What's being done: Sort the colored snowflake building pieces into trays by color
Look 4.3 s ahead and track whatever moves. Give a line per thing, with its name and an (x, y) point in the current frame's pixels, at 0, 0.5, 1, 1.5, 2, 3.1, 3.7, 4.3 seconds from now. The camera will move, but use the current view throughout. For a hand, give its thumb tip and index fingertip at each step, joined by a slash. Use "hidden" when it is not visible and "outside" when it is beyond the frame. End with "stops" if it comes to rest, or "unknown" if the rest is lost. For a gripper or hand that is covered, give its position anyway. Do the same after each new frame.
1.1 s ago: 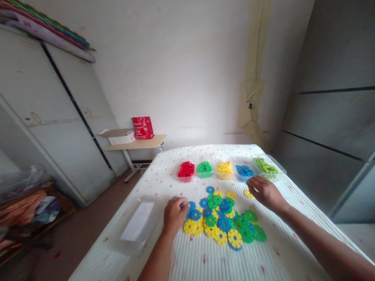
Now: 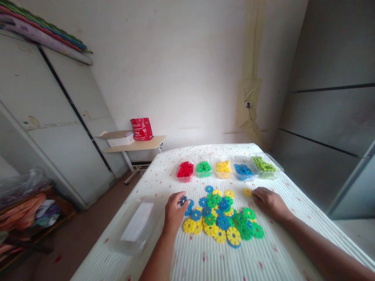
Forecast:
blue snowflake piece: (183, 201) (189, 204) (201, 190) (240, 167) hidden hidden hidden hidden
blue snowflake piece: (223, 205) (223, 205) (223, 205) (223, 205) (223, 205) (232, 202) (223, 202) (232, 193)
left hand: (186, 200)/(185, 193) (189, 209)/(190, 197) (202, 195)/(203, 183) (240, 169)/(241, 161) (187, 202)/(192, 198) (187, 205)/(192, 202) stops
right hand: (255, 196)/(255, 201) (255, 195)/(255, 201) (256, 195)/(255, 201) (257, 195)/(254, 199) (255, 194)/(252, 198) (236, 206)/(231, 200) (223, 206)/(220, 201) (229, 195)/(227, 192)

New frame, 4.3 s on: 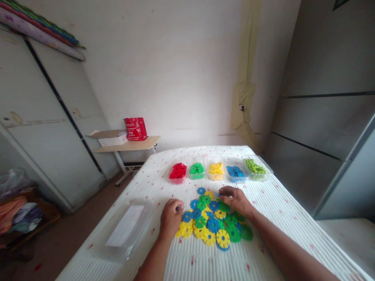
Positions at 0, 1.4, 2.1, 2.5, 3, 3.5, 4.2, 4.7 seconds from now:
blue snowflake piece: (223, 195) (233, 172) hidden hidden hidden hidden hidden hidden
blue snowflake piece: (201, 191) (201, 191) (200, 190) (197, 191) (192, 205) (228, 168) hidden hidden
green snowflake piece: hidden hidden hidden hidden hidden (229, 192) (244, 189) (253, 186)
right hand: (221, 197)/(219, 194) (235, 174)/(231, 170) (200, 194)/(199, 187) (197, 196)/(195, 190) (194, 211)/(193, 202) (225, 170)/(224, 164) (236, 164)/(235, 159) (254, 191)/(252, 187)

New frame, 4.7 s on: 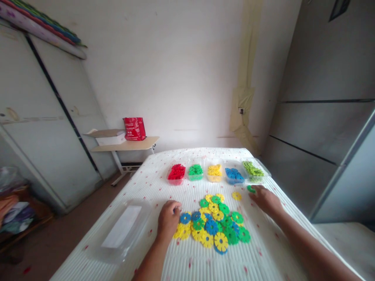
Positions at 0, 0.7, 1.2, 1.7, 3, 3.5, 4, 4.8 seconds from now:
pile of mixed snowflake pieces: (213, 223) (213, 223) (213, 223) (213, 223) (213, 223) (209, 223) (207, 216) (203, 215)
green snowflake piece: (251, 189) (249, 192) (240, 214) (238, 217) (194, 168) hidden hidden hidden
left hand: (176, 208)/(181, 206) (176, 208)/(181, 206) (177, 208)/(181, 207) (177, 208)/(181, 207) (176, 207)/(180, 205) (197, 252)/(195, 210) (192, 217)/(197, 206) (178, 211)/(177, 199)
right hand: (252, 193)/(250, 190) (247, 193)/(249, 192) (245, 221)/(237, 212) (242, 224)/(234, 216) (201, 185)/(200, 179) (245, 258)/(234, 214) (216, 219)/(209, 201) (237, 198)/(231, 197)

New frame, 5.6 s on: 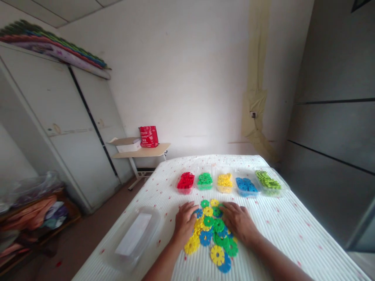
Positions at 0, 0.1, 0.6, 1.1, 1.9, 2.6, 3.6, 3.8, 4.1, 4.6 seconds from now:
pile of mixed snowflake pieces: (211, 231) (211, 231) (208, 235) (204, 238) stops
green snowflake piece: hidden hidden (226, 216) (226, 216) (226, 216) (221, 218) (226, 211) (220, 213) (212, 188) hidden
left hand: (194, 215)/(199, 207) (195, 216)/(200, 211) (185, 218)/(191, 219) (185, 219)/(191, 221) (185, 218)/(190, 220) (184, 219)/(190, 220) (185, 218)/(190, 220) (185, 218)/(191, 220) (184, 219)/(191, 218) (184, 219)/(189, 215)
right hand: (224, 217)/(218, 208) (224, 218)/(219, 212) (229, 219)/(223, 211) (226, 220)/(224, 212) (225, 220)/(224, 213) (222, 225)/(219, 214) (227, 213)/(225, 206) (222, 219)/(220, 210) (210, 192)/(210, 185) (214, 197)/(212, 190)

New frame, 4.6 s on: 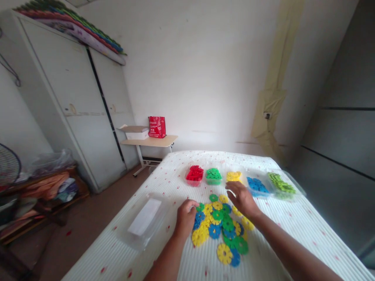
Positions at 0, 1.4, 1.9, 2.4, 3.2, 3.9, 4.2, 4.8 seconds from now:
yellow snowflake piece: (208, 208) (206, 205) (216, 201) (221, 201) (229, 198) hidden hidden hidden
left hand: (193, 209)/(199, 207) (208, 210)/(207, 201) (217, 208)/(217, 196) (219, 207)/(219, 195) (223, 209)/(226, 190) (192, 198)/(196, 196) (193, 197)/(195, 194) (192, 197)/(193, 196)
right hand: (225, 192)/(224, 185) (256, 211)/(254, 216) (256, 211)/(254, 216) (256, 211)/(254, 217) (230, 196)/(232, 198) (246, 207)/(243, 208) (247, 206)/(242, 206) (240, 209)/(241, 208)

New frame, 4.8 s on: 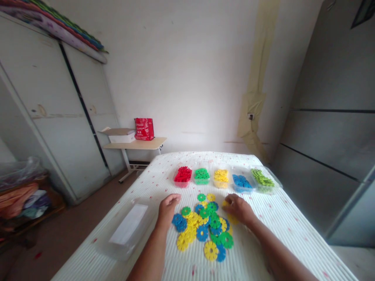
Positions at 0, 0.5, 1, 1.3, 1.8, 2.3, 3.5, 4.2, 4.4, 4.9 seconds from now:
pile of mixed snowflake pieces: (204, 227) (204, 227) (204, 227) (204, 227) (201, 226) (205, 227) (209, 229) (223, 231) (225, 230) (220, 231)
yellow snowflake piece: (226, 205) (231, 216) (225, 175) hidden hidden hidden hidden hidden hidden hidden
right hand: (226, 205)/(227, 204) (233, 221)/(228, 213) (226, 179)/(223, 171) (218, 194)/(214, 193) (199, 229)/(193, 211) (220, 231)/(215, 211) (207, 244)/(200, 216) (207, 243)/(201, 215) (210, 238)/(205, 211) (242, 248)/(236, 215)

